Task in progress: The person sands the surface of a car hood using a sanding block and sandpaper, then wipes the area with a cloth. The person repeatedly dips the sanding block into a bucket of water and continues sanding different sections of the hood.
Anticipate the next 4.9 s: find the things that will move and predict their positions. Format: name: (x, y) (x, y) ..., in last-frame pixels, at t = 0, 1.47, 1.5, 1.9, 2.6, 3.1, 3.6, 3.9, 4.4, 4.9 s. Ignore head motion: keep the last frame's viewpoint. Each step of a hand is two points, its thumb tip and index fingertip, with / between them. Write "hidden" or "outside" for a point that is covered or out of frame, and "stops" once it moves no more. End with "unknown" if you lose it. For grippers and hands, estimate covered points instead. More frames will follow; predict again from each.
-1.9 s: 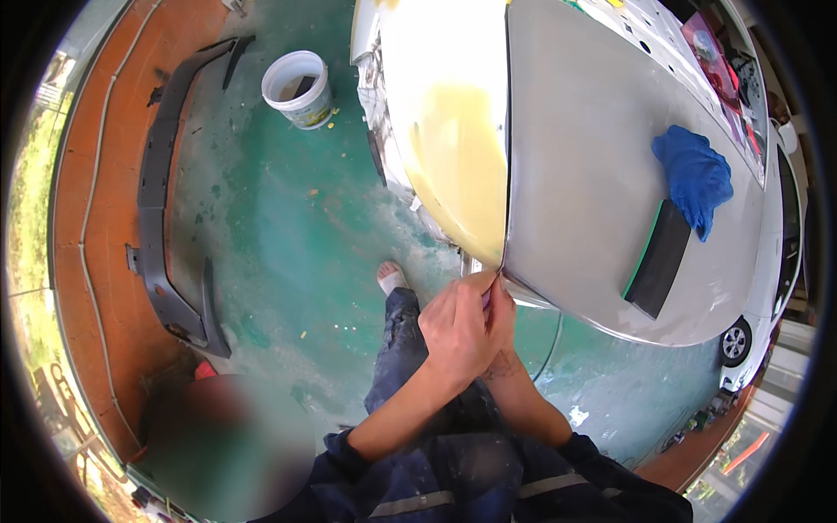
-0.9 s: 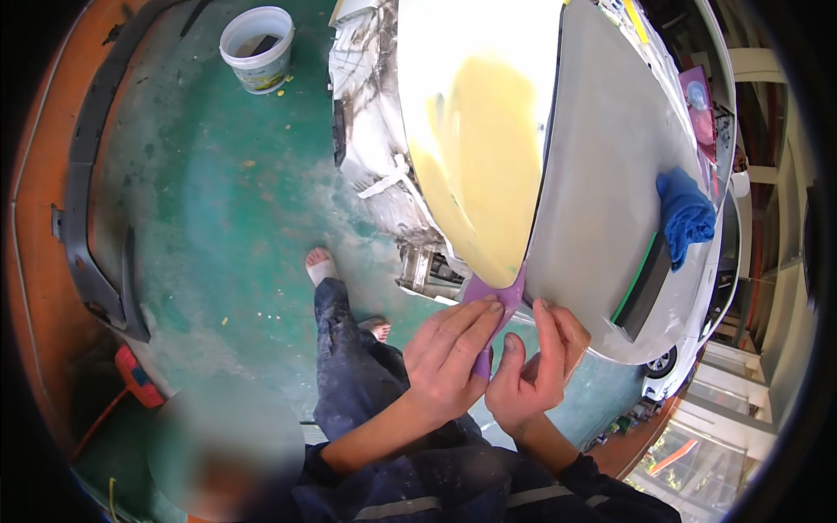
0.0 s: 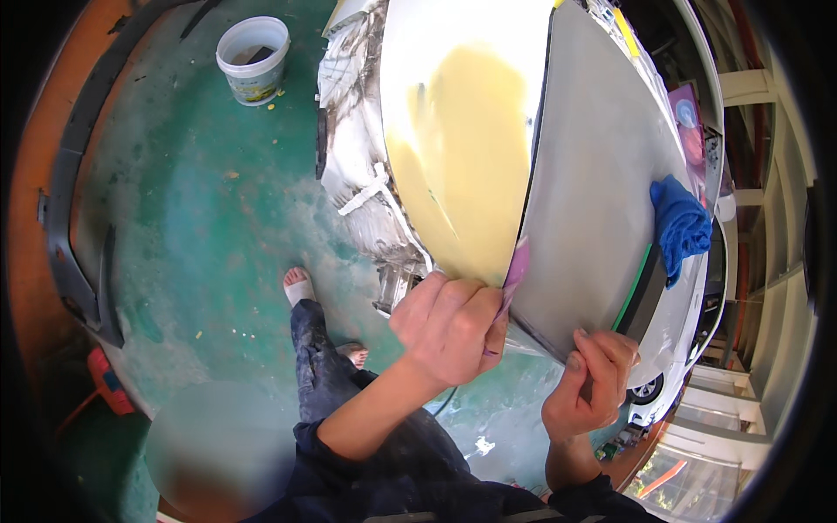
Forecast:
purple sandpaper sheet: (515, 272) (468, 292) (469, 295) (462, 308) (478, 302) (496, 294) (486, 242) (485, 221) (453, 242) (327, 365)
left hand: (491, 288)/(492, 289) (478, 271)/(462, 284) (481, 269)/(465, 283) (466, 288)/(461, 294) (471, 290)/(470, 291) (485, 285)/(479, 290) (494, 243)/(474, 251) (494, 218)/(462, 228) (487, 171)/(450, 161) (330, 346)/(314, 346)
right hand: (575, 351)/(578, 333) (578, 336)/(585, 318) (577, 335)/(583, 317) (589, 346)/(593, 321) (596, 340)/(599, 315) (599, 341)/(602, 319) (590, 333)/(594, 314) (581, 332)/(592, 314) (578, 322)/(588, 307) (572, 328)/(590, 306)

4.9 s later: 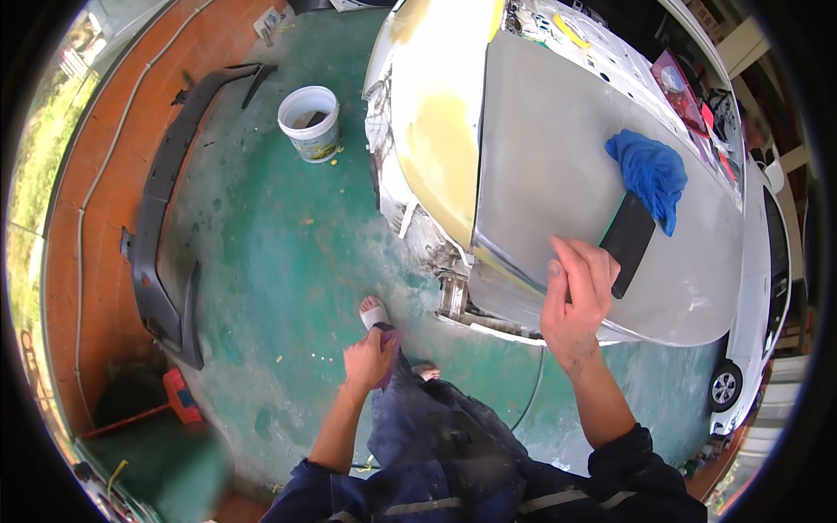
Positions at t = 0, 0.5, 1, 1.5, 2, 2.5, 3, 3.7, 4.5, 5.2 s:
purple sandpaper sheet: (390, 356) (350, 391) (343, 400) (316, 376) (314, 282) (325, 266) (355, 232) (425, 196) (461, 201) (439, 258)
green and black sanding block: (628, 239) (628, 239) (628, 239) (628, 239) (613, 253) (372, 282) (376, 271) (401, 208) (441, 211) (436, 282)
left hand: (392, 339)/(379, 340) (349, 372)/(336, 376) (336, 381)/(325, 387) (301, 358)/(299, 349) (305, 255)/(325, 251) (351, 229)/(378, 268) (376, 192)/(380, 253) (394, 142)/(450, 145) (410, 131)/(454, 125) (414, 136)/(465, 134)
right hand: (552, 265)/(556, 240) (429, 235)/(412, 178) (410, 250)/(397, 234) (438, 326)/(455, 322) (594, 270)/(638, 256) (339, 269)/(426, 277) (322, 244)/(387, 254) (378, 164)/(424, 201) (425, 162)/(458, 208) (442, 253)/(451, 288)

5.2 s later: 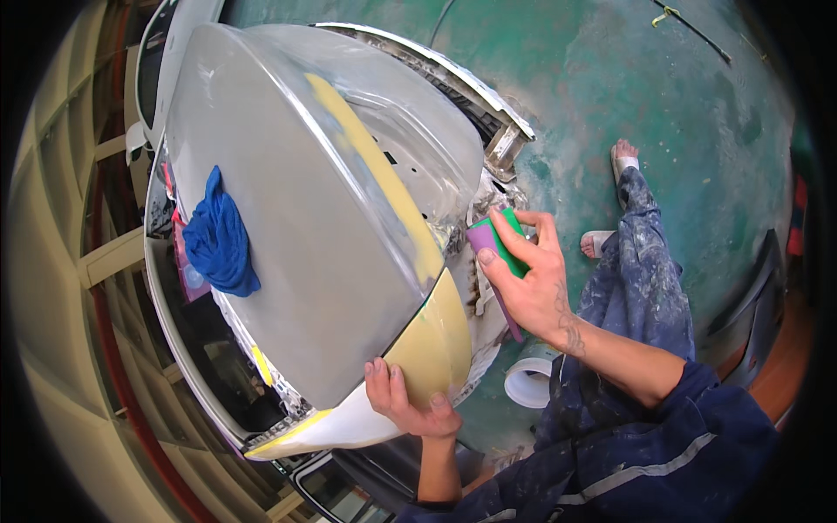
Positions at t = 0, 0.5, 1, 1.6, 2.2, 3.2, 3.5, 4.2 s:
purple sandpaper sheet: (489, 258) (470, 272) (448, 309) (444, 286) (439, 282) (420, 273) (455, 316) (482, 265)
green and black sanding block: (506, 241) (496, 278) (477, 304) (451, 308) (480, 286) (449, 276) (484, 318) (475, 220)
left hand: (437, 394)/(392, 366) (438, 389)/(390, 362) (445, 398)/(392, 374) (435, 411)/(380, 386) (432, 405)/(373, 383) (440, 407)/(370, 385) (443, 399)/(362, 380) (448, 396)/(362, 376)
right hand: (482, 262)/(495, 210) (477, 318)/(479, 257) (495, 337)/(460, 311) (475, 346)/(439, 331) (477, 327)/(457, 273) (428, 324)/(432, 263) (462, 355)/(466, 303) (480, 256)/(474, 218)

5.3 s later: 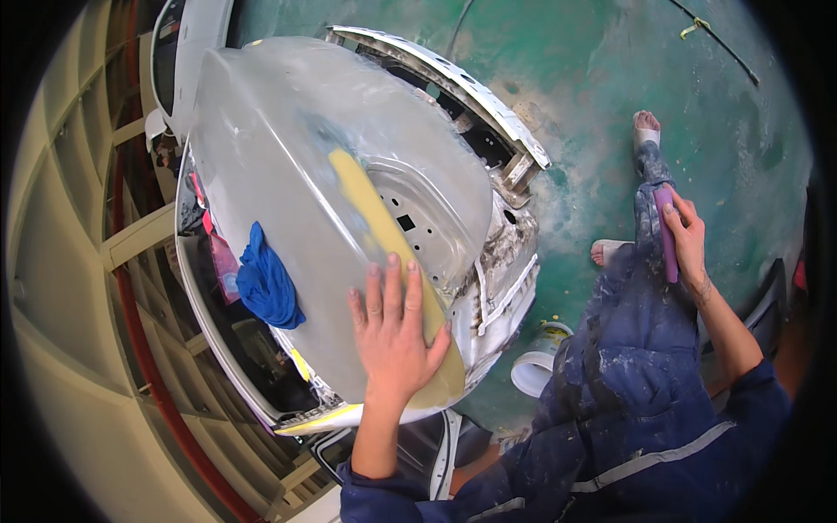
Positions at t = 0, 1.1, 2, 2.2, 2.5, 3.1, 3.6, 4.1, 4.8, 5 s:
purple sandpaper sheet: (667, 233) outside outside outside outside (269, 3) outside (253, 27) (224, 54) (219, 52)
green and black sanding block: (671, 196) hidden outside outside hidden hidden hidden (245, 32) (230, 48) (225, 47)
blue cloth: (268, 282) (268, 282) (268, 282) (268, 282) (268, 282) (268, 282) (375, 334) (208, 128) (201, 70) (203, 70)
left hand: (441, 319)/(409, 264) (249, 76)/(218, 81) (222, 68)/(206, 78) (213, 78)/(202, 90) (186, 104)/(185, 121) (257, 286)/(260, 326) (334, 345)/(339, 392) (222, 108)/(214, 124) (209, 64)/(206, 60) (209, 63)/(205, 60)
right hand: (667, 205)/(664, 185) outside outside outside outside (265, 6)/(267, 11) outside (245, 27)/(248, 27) (225, 55)/(227, 53) (220, 54)/(221, 51)

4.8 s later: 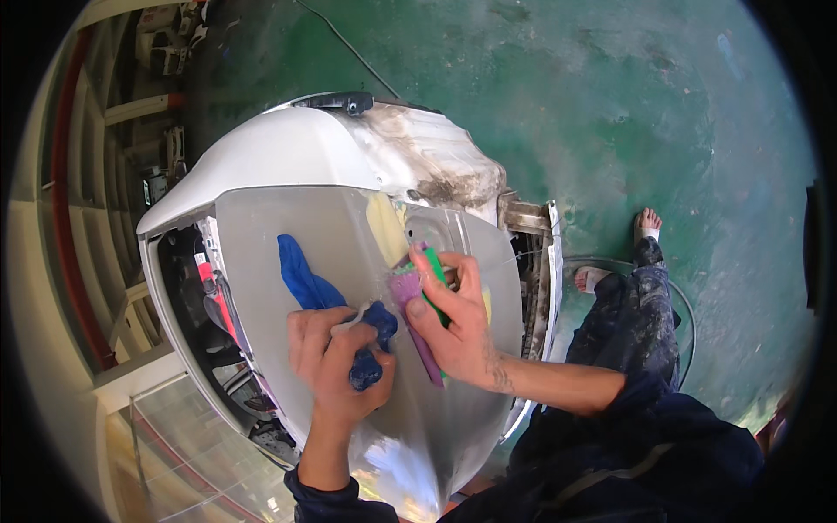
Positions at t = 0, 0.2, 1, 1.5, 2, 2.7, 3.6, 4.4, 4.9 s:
purple sandpaper sheet: (413, 314) (406, 297) (393, 240) (387, 276) (400, 290) (369, 230) (440, 344) (619, 295) (588, 267)
green and black sanding block: (433, 280) (426, 271) (420, 231) (417, 263) (425, 275) (399, 222) (461, 326) (537, 273) (577, 241)
blue cloth: (333, 314) (334, 311) (323, 295) (325, 295) (321, 311) (316, 259) (297, 251) (289, 278) (248, 304)
grey car trunk lid: (373, 294) (373, 294) (373, 294) (373, 294) (373, 294) (373, 294) (373, 294) (373, 294) (359, 388)
left hand: (374, 353)/(368, 337) (373, 347)/(367, 332) (360, 330)/(363, 310) (365, 320)/(348, 294) (373, 370)/(277, 317) (343, 282)/(308, 281) (347, 290)/(239, 257) (383, 337)/(248, 317) (320, 364)/(208, 337)
right hand: (410, 302)/(413, 249) (404, 299)/(405, 244) (400, 269)/(400, 220) (394, 281)/(394, 232) (401, 300)/(399, 249) (382, 273)/(383, 215) (450, 350)/(449, 285) (590, 273)/(559, 281) (576, 279)/(551, 228)

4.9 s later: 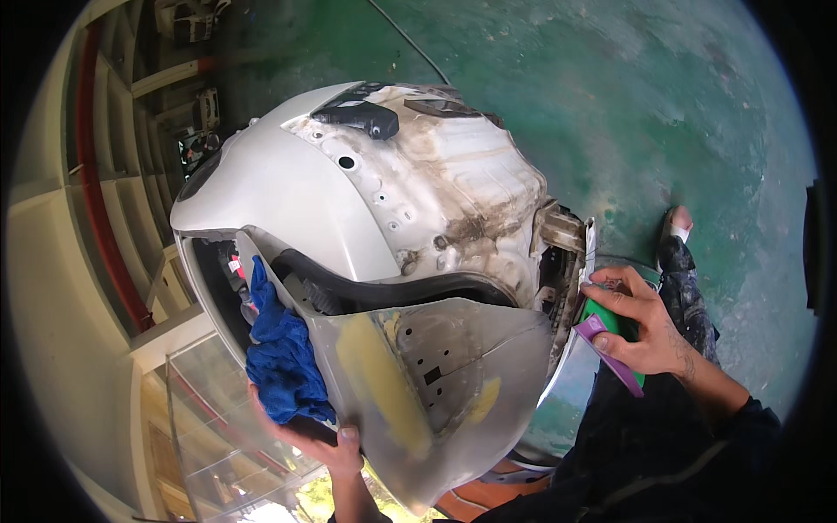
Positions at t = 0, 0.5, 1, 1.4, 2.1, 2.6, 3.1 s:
purple sandpaper sheet: (604, 348) (368, 458) (306, 374) (282, 351) (285, 305) (318, 367) (312, 291)
green and black sanding block: (602, 318) (380, 433) (337, 367) (315, 341) (318, 301) (344, 362) (331, 271)
blue cloth: (284, 356) (249, 356) (248, 382) (276, 417) (289, 438) (259, 413) (299, 433)
grey car trunk lid: (386, 386) (360, 403) (365, 436) (364, 435) (364, 419) (358, 437) (365, 403)
left hand: (347, 420)/(252, 385) (275, 364)/(236, 322) (298, 437)/(284, 427) (319, 445)/(266, 390) (312, 440)/(295, 426) (283, 412)/(259, 406) (375, 468)/(299, 429)
right hand: (590, 355)/(581, 298) (369, 461)/(385, 404) (317, 403)/(336, 334) (309, 387)/(317, 313) (309, 347)/(313, 275) (309, 369)/(321, 305) (303, 307)/(320, 241)

